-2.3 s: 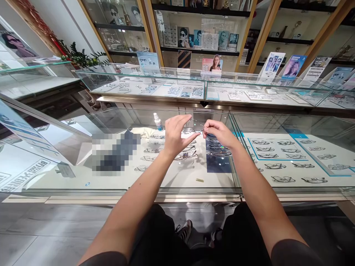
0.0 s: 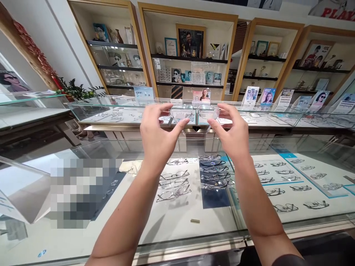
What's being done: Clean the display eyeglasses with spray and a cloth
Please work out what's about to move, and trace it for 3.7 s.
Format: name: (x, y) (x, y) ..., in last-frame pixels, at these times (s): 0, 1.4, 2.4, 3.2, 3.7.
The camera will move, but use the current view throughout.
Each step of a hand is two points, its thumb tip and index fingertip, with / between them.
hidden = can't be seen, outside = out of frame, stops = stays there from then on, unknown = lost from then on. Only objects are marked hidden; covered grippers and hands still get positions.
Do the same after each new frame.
left hand: (189, 120)/(174, 106) (194, 121)/(180, 110) (192, 121)/(178, 109) (189, 120)/(169, 103) (189, 118)/(170, 102)
right hand: (209, 121)/(213, 106) (214, 121)/(214, 105) (212, 122)/(214, 106) (216, 116)/(221, 95) (219, 111)/(215, 106)

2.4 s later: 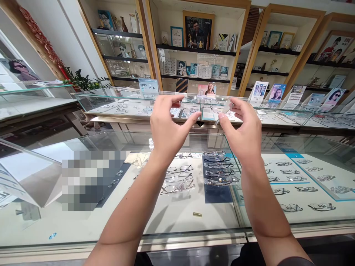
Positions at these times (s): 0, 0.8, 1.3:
left hand: (202, 113)/(188, 100) (199, 112)/(178, 93) (198, 110)/(179, 92)
right hand: (223, 116)/(226, 98) (228, 109)/(235, 86) (232, 104)/(227, 98)

